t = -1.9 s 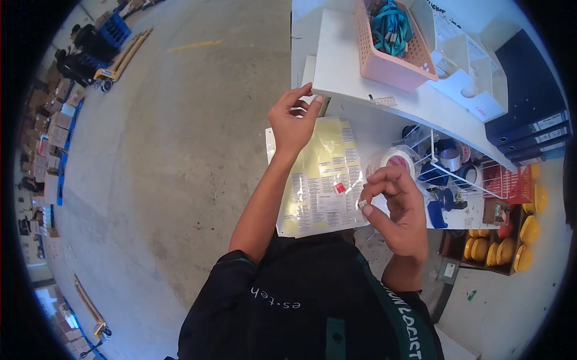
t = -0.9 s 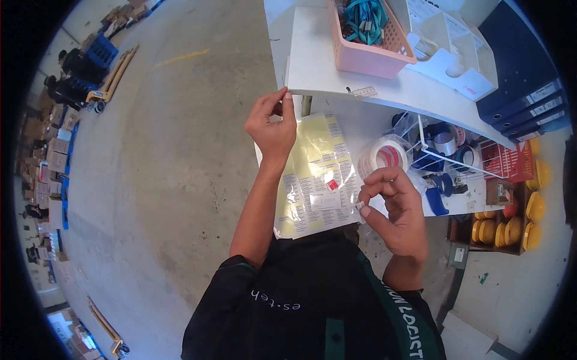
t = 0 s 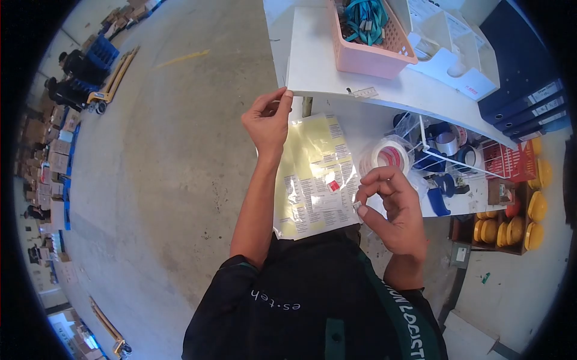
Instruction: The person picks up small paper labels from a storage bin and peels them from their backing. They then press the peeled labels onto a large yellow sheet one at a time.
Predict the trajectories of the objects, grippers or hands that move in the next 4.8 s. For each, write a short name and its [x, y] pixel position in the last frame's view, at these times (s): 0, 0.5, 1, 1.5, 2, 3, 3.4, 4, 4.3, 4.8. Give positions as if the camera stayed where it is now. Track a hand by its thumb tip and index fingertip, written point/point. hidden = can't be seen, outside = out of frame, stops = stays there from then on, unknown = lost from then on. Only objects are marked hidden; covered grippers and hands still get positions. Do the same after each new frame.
long narrow white label strip: [357, 204] [355, 205] [353, 192] [342, 192] [329, 178] [292, 173] [279, 174] [270, 174] [280, 178] [282, 183]
left hand: [288, 93]/[284, 89] [299, 107]/[286, 99] [328, 185]/[334, 173] [337, 197]/[337, 191] [326, 187]/[330, 186] [259, 185]/[282, 161] [249, 191]/[269, 161] [245, 188]/[255, 164] [247, 179]/[248, 164] [253, 176]/[252, 172]
right hand: [361, 210]/[364, 181] [358, 211]/[361, 181] [359, 195]/[367, 163] [354, 196]/[361, 167] [359, 184]/[369, 160] [329, 187]/[330, 171] [324, 196]/[325, 185] [321, 196]/[323, 191] [333, 202]/[336, 198] [338, 198]/[341, 196]

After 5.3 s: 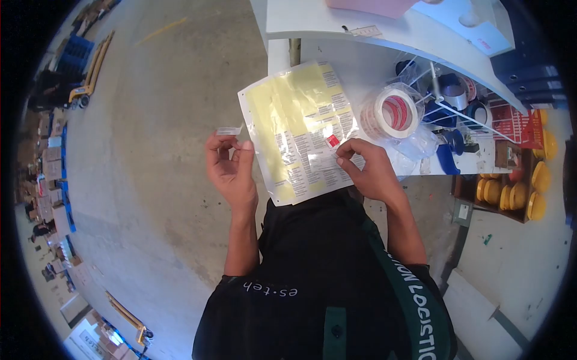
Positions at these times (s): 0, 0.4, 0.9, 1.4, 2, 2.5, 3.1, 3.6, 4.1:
long narrow white label strip: [231, 131] [261, 137] [241, 149] [253, 133] [278, 137] [272, 138] [274, 137] stops
left hand: [247, 143]/[230, 133] [272, 155]/[252, 142] [256, 164]/[237, 154] [294, 161]/[263, 144] [304, 164]/[286, 149] stops
right hand: [341, 162]/[342, 154] [333, 165]/[330, 140] [330, 160]/[324, 147] [321, 166]/[316, 150] stops

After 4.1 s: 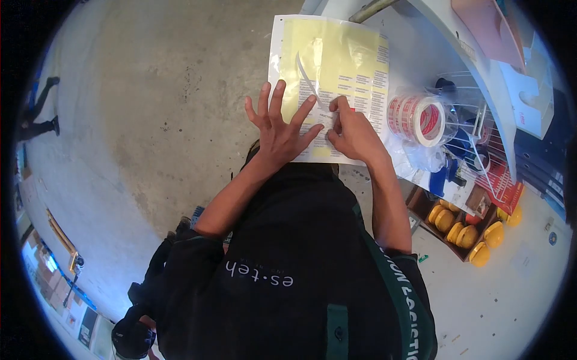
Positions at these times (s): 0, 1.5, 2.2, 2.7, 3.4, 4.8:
long narrow white label strip: [307, 81] [301, 78] [300, 76] [300, 77] [299, 78] [302, 101]
small red sticker: [352, 110] hidden hidden [389, 107] [388, 89] [388, 89]
white rectangular printed label: [325, 121] [325, 121] [325, 121] [325, 121] [325, 121] [340, 89]
left hand: [320, 126]/[313, 99] [320, 126]/[312, 96] [320, 126]/[314, 95] [320, 126]/[316, 95] [320, 126]/[313, 96] [313, 139]/[288, 98]
right hand: [332, 132]/[335, 111] [335, 133]/[361, 113] [332, 128]/[357, 117] [357, 106]/[369, 117] [339, 139]/[350, 111] [359, 103]/[358, 93]

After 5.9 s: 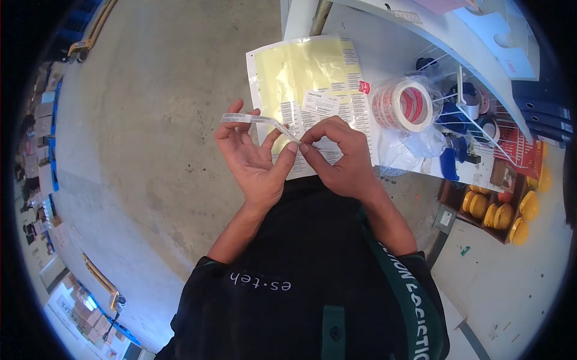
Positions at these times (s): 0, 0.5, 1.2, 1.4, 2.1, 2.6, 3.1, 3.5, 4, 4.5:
long narrow white label strip: [263, 120] [268, 125] [247, 117] [269, 117] [304, 122] stops
left hand: [294, 147]/[237, 115] [294, 143]/[243, 112] [279, 133]/[225, 113] [295, 133]/[259, 106] [311, 143]/[298, 123] stops
right hand: [306, 148]/[307, 143] [310, 148]/[313, 145] [315, 149]/[319, 145] [332, 141]/[336, 136] [329, 147]/[325, 118] [325, 140]/[324, 119] [325, 140]/[325, 120] [324, 140]/[323, 116] [325, 139]/[324, 118] [326, 139]/[329, 115]

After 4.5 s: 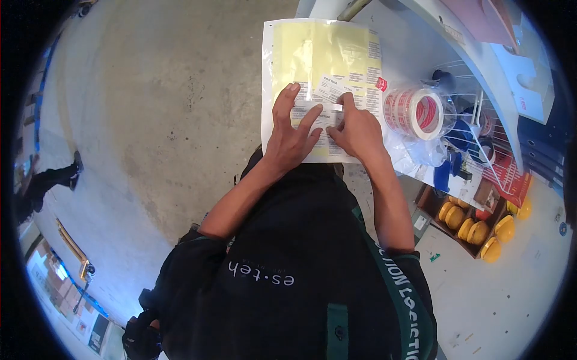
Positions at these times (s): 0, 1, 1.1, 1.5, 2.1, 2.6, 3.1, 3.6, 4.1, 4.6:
long narrow white label strip: [317, 104] [313, 101] [313, 102] [314, 105] [316, 108] [294, 98] [285, 100] [315, 111] [308, 106] [316, 121]
white rectangular printed label: [334, 126] [334, 126] [334, 126] [334, 126] [334, 126] [348, 102] [332, 128] stops
left hand: [317, 128]/[321, 106] [318, 128]/[317, 103] [317, 128]/[317, 104] [317, 128]/[317, 107] [318, 129]/[318, 111] [310, 121]/[294, 100] [297, 117]/[270, 84] [317, 131]/[306, 102] [308, 114]/[295, 99] [305, 128]/[297, 86]
right hand: [334, 128]/[342, 104] [347, 136]/[356, 118] [347, 137]/[355, 117] [343, 136]/[351, 116] [343, 135]/[355, 121] [367, 106]/[368, 100] [347, 105]/[350, 99] [324, 124]/[326, 114] [327, 134]/[331, 129] [333, 139]/[340, 132]

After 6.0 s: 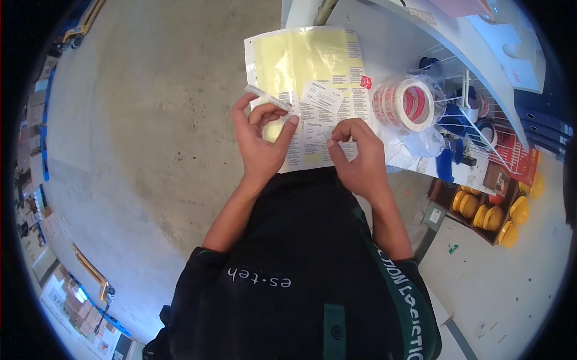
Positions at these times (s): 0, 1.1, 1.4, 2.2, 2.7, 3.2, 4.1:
left hand: [290, 117]/[254, 94] [308, 139]/[288, 99] [308, 139]/[286, 99] [309, 139]/[289, 98] [311, 138]/[288, 96] [311, 140]/[284, 97] [312, 139]/[287, 106]
right hand: [333, 144]/[338, 139] [327, 139]/[329, 140] [325, 138]/[330, 138] [323, 139]/[329, 139] [318, 141]/[330, 142] [333, 140]/[348, 138] [330, 148]/[337, 126]

